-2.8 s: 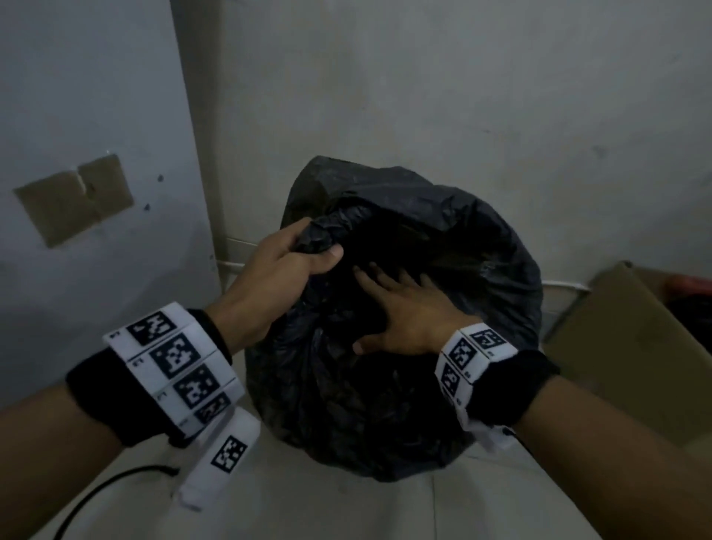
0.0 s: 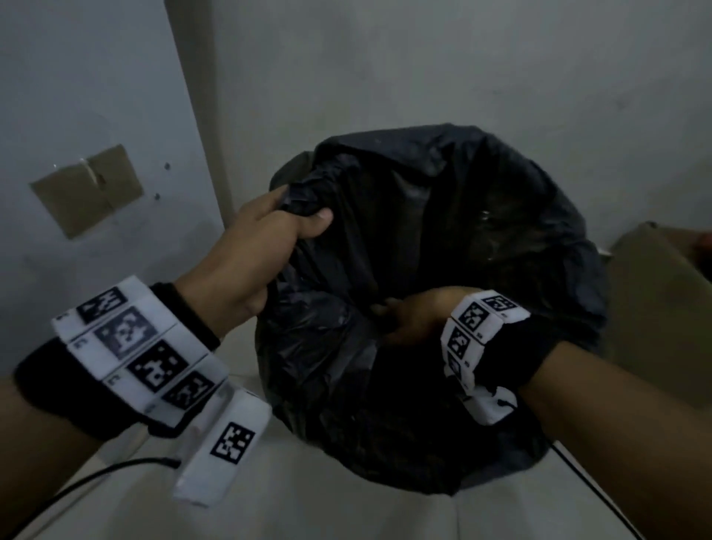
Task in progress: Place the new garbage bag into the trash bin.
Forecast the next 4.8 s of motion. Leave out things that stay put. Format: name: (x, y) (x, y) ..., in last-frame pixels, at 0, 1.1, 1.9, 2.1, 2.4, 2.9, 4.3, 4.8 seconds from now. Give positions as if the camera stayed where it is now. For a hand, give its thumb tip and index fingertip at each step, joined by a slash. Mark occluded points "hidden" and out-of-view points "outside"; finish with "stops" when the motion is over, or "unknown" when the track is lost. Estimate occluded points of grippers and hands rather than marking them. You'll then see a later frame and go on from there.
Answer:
trash bin lined with black garbage bag: (428, 306) (327, 269) (330, 260) (329, 256) (328, 257) (333, 260) (317, 257) (289, 263)
left hand: (336, 209)/(344, 188) (218, 252)/(251, 266) (315, 358)/(304, 337) (312, 357)/(305, 354) (312, 353)/(298, 354) (309, 374)/(287, 373) (346, 313)/(343, 281) (256, 261)/(249, 261)
right hand: (375, 335)/(378, 307) (395, 259)/(429, 224) (365, 335)/(381, 323) (363, 336)/(378, 329) (357, 346)/(372, 342) (355, 363)/(360, 369) (403, 241)/(400, 263) (403, 286)/(400, 299)

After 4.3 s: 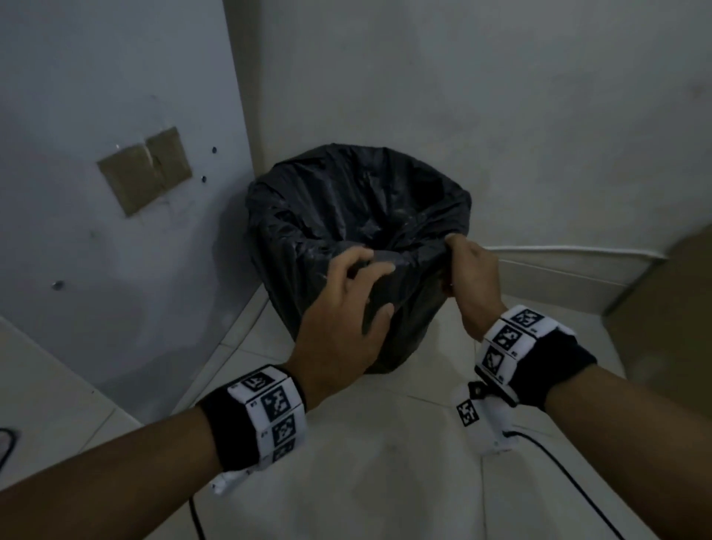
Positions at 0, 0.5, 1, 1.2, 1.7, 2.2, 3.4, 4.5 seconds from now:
trash bin lined with black garbage bag: (358, 245) (333, 250) (331, 243) (328, 242) stops
left hand: (390, 303)/(389, 270) (302, 247)/(293, 246) (316, 262)/(295, 227) (321, 267)/(310, 237) (319, 278)/(300, 236) (333, 282)/(323, 238) (247, 227)/(257, 217) (322, 267)/(315, 241)
right hand: (448, 233)/(442, 255) (443, 279)/(439, 292) (406, 287)/(404, 283) (397, 299)/(394, 299) (377, 321)/(378, 334) (383, 334)/(380, 340) (420, 241)/(415, 212) (391, 316)/(392, 322)

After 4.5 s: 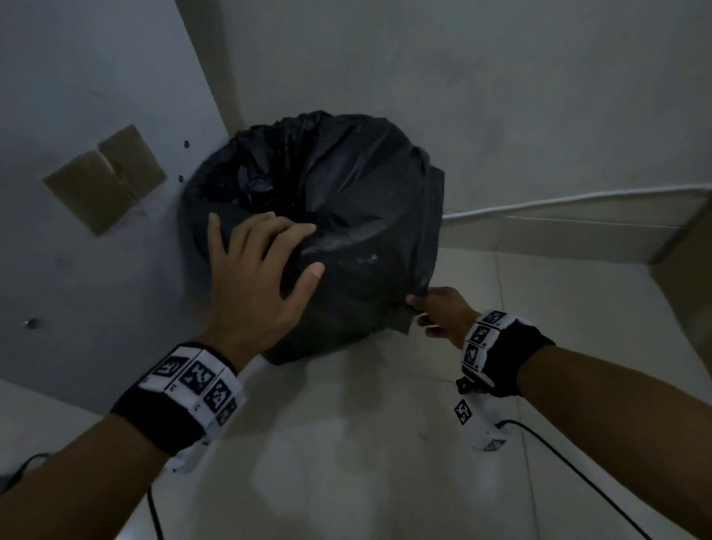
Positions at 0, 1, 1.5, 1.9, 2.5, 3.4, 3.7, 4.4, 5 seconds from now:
trash bin lined with black garbage bag: (320, 232) (314, 234) (324, 239) (335, 237) (334, 243) (353, 233) (353, 232) (359, 240) (346, 232)
left hand: (317, 261)/(306, 233) (323, 274)/(291, 247) (263, 247)/(257, 223) (317, 267)/(317, 221) (297, 286)/(271, 288) (371, 324)/(346, 319) (375, 340)/(342, 332) (372, 328)/(341, 293) (362, 270)/(337, 223)
right hand: (407, 299)/(409, 305) (401, 314)/(420, 310) (429, 211)/(411, 170) (341, 247)/(351, 223) (385, 227)/(382, 210) (380, 251)/(390, 219) (383, 249)/(393, 217) (459, 254)/(444, 273) (436, 281)/(432, 277)

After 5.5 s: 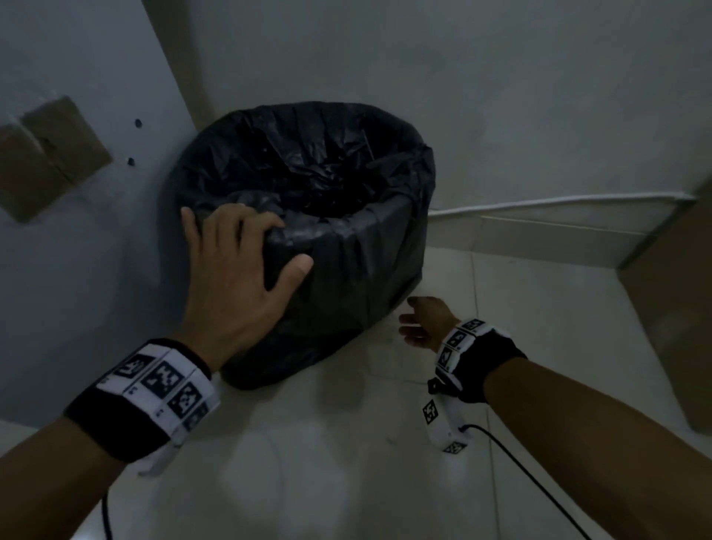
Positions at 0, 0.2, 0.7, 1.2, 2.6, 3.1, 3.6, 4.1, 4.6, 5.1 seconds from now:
trash bin lined with black garbage bag: (306, 234) (299, 234) (300, 230) (305, 235) (299, 250) (296, 259) (306, 267) (317, 269) (331, 272) (336, 268)
left hand: (302, 252)/(272, 229) (243, 233)/(236, 224) (276, 246)/(273, 228) (268, 245)/(265, 235) (253, 195)/(255, 199) (293, 190)/(288, 225) (300, 210)/(295, 243) (257, 226)/(262, 267) (248, 220)/(232, 261) (241, 206)/(255, 216)
right hand: (407, 300)/(405, 307) (408, 304)/(415, 309) (392, 287)/(391, 282) (399, 302)/(401, 301) (349, 197)/(333, 180) (345, 204)/(344, 207) (357, 211)/(351, 215) (358, 223)/(409, 256) (360, 253)/(382, 237) (399, 194)/(404, 168)

